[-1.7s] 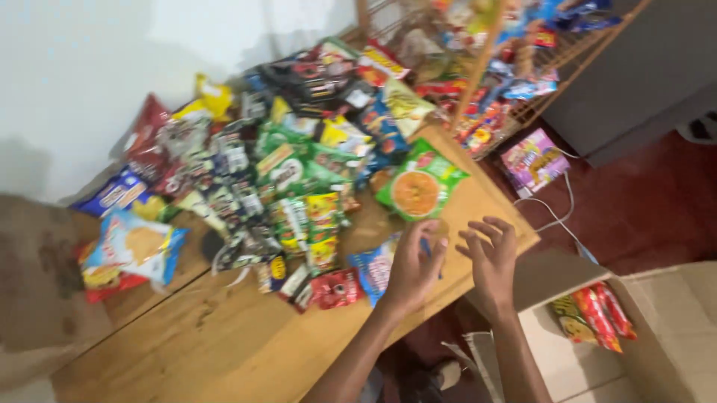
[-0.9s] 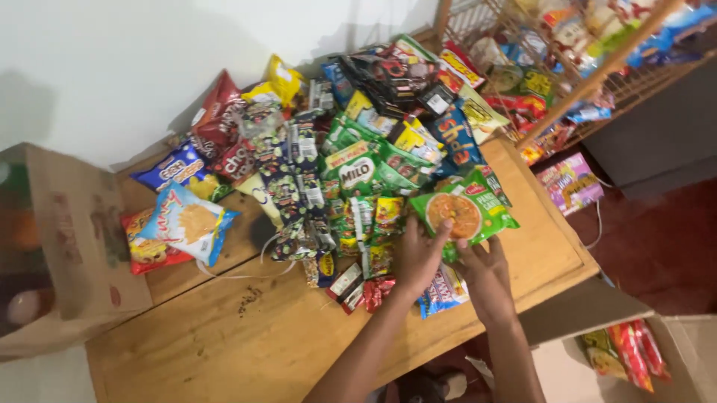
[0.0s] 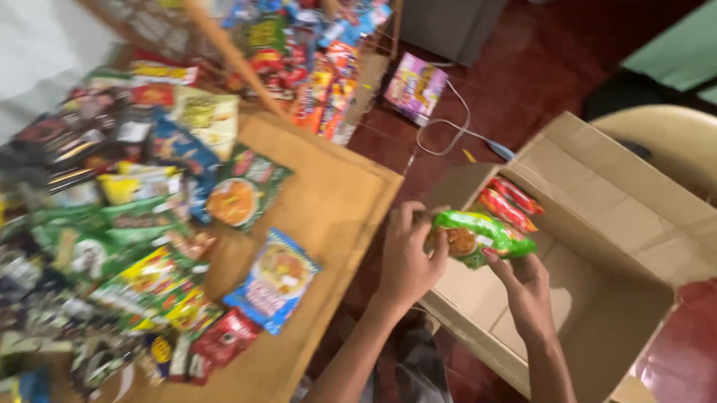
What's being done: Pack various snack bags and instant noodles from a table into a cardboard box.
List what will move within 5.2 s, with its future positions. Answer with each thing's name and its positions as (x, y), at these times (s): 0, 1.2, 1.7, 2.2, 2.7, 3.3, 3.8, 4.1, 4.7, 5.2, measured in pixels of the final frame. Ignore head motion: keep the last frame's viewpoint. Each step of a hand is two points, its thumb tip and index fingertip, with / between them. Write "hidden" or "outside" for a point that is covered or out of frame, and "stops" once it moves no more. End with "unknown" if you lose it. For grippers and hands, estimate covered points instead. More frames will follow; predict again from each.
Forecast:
light green instant noodle pack: (482, 236) (476, 215) (478, 226) stops
dark green instant noodle pack: (245, 189) (245, 189) (245, 189) (245, 189) (223, 210) (229, 228) (325, 227) (418, 237) (497, 258) (476, 241)
left hand: (442, 231)/(439, 208) (467, 215)/(449, 209) (458, 209)/(457, 202) (240, 249)/(235, 237) (205, 244)/(193, 229) (179, 245)/(197, 244) (279, 231)/(288, 224) (382, 231)/(378, 219) (478, 244)/(471, 236) (459, 236)/(456, 235)
right hand: (493, 257)/(497, 238) (484, 236)/(495, 234) (480, 204)/(484, 200) (274, 205)/(281, 189) (226, 202)/(241, 197) (233, 221)/(240, 207) (344, 221)/(351, 201) (445, 238)/(448, 218) (515, 270)/(524, 264) (485, 256)/(495, 249)

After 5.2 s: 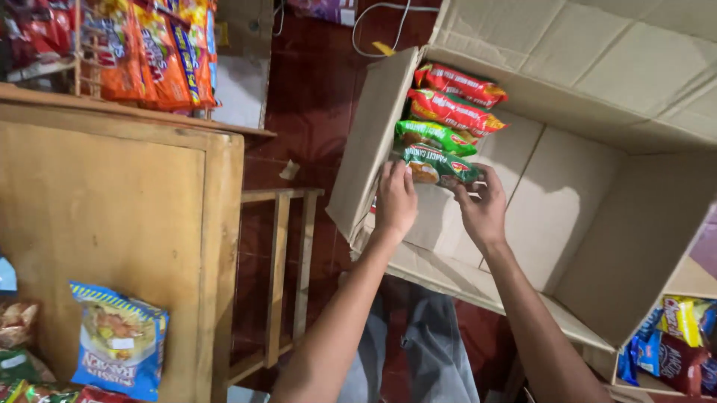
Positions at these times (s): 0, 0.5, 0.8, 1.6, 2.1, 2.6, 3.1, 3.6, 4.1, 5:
dark green instant noodle pack: (438, 167) (439, 166) (437, 140) stops
left hand: (409, 170)/(407, 168) (418, 174)/(397, 157) (414, 193)/(399, 173) outside outside outside outside outside outside outside
right hand: (454, 186)/(467, 170) (450, 182)/(469, 166) (454, 189)/(476, 172) outside outside outside outside outside outside outside

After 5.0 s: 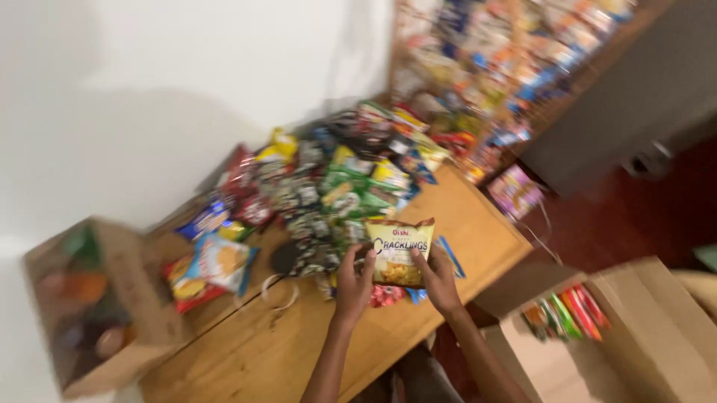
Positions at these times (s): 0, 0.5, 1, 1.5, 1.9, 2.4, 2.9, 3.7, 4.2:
pale yellow Oishi Cracklings bag: (400, 252) (565, 304) (578, 326) (548, 316) (545, 314) (538, 316) stops
light blue Funky snack bag: (222, 262) (222, 262) (222, 262) (222, 262) (222, 262) (222, 262) (222, 262) (222, 262) (228, 246)
left hand: (373, 253)/(371, 246) (540, 293)/(535, 283) (565, 320)/(564, 305) (539, 315)/(536, 297) (536, 314)/(529, 297) (538, 295)/(533, 293) (398, 262)/(399, 257) (249, 293)/(255, 290) (226, 272)/(214, 268)
right hand: (416, 251)/(410, 245) (584, 315)/(580, 307) (587, 336)/(583, 335) (555, 322)/(553, 322) (551, 325)/(562, 330) (551, 301)/(559, 305) (438, 249)/(445, 244) (287, 254)/(287, 247) (236, 244)/(234, 230)

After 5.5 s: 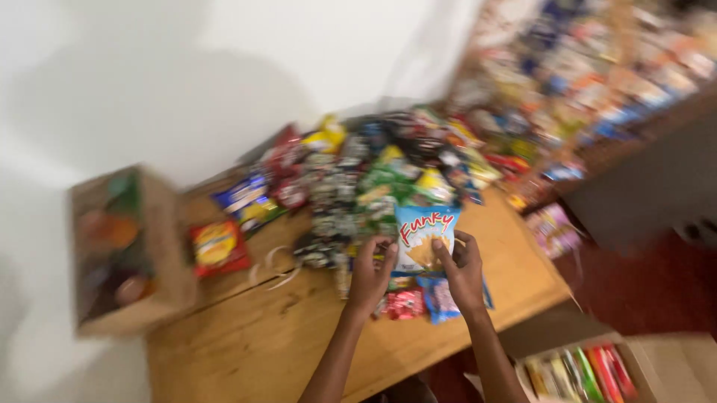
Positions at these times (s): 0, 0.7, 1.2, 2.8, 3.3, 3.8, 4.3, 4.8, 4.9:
light blue Funky snack bag: (426, 238) (597, 371) (558, 372) (536, 356) stops
dark blue Fish Crackers bag: (250, 201) (250, 201) (250, 201) (250, 201) (250, 201) (250, 201) (250, 201) (255, 182) (259, 183)
left hand: (395, 247)/(392, 243) (606, 359)/(601, 347) (565, 369)/(562, 355) unknown
right hand: (438, 243)/(447, 234) (632, 386)/(633, 384) (576, 386)/(585, 394) (540, 398)/outside unknown

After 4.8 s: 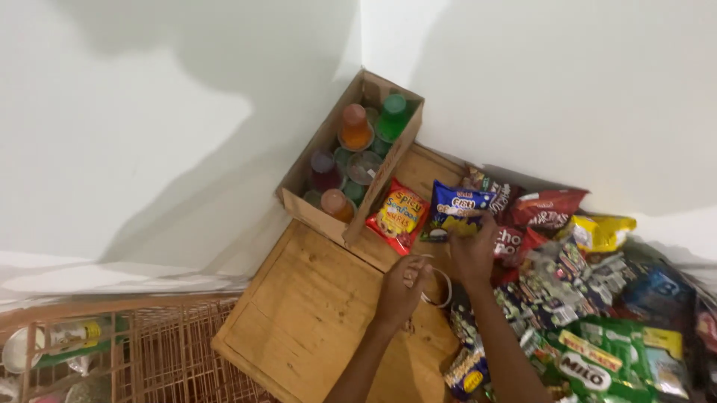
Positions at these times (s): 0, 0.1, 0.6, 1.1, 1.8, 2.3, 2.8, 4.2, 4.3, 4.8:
dark blue Fish Crackers bag: (458, 213) (459, 216) (436, 226) (433, 262) outside outside outside outside outside outside
left hand: (429, 267)/(426, 261) (427, 266)/(425, 262) (410, 265)/(413, 266) (420, 285)/(414, 260) outside outside outside outside outside outside
right hand: (453, 230)/(483, 213) (451, 229)/(488, 214) (439, 241)/(465, 226) (441, 290)/(456, 276) outside outside outside outside outside outside

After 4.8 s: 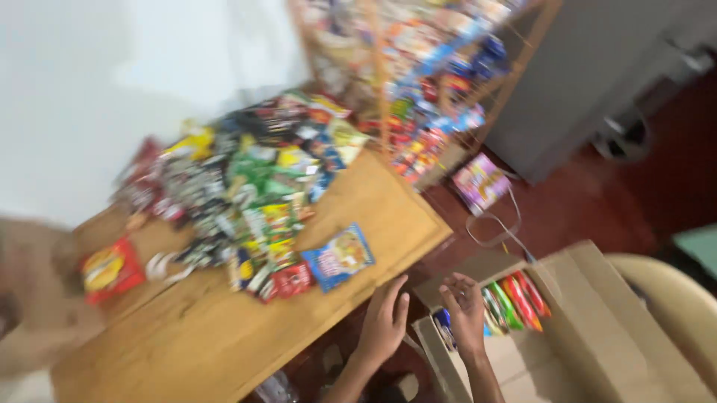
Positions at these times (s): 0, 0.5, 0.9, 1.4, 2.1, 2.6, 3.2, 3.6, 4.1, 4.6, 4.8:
red Spicy Seafood Curls bag: (110, 270) (110, 270) (110, 270) (102, 272) (137, 290) (142, 286) (195, 254) (304, 236) (483, 302) (510, 327) (487, 325)
left hand: (406, 297)/(403, 278) (241, 283)/(236, 266) (130, 301)/(129, 291) (104, 303)/(76, 293) (113, 306)/(95, 300) (87, 299)/(101, 298) (131, 266)/(146, 264) (256, 236)/(268, 228) (472, 291)/(461, 267) (511, 315)/(505, 296) (486, 312)/(480, 294)
right hand: (444, 290)/(454, 278) (314, 258)/(321, 237) (224, 256)/(229, 235) (135, 275)/(131, 263) (142, 286)/(144, 259) (105, 278)/(117, 272) (166, 245)/(175, 248) (296, 232)/(300, 230) (507, 313)/(505, 303) (533, 340)/(537, 331) (500, 333)/(509, 329)

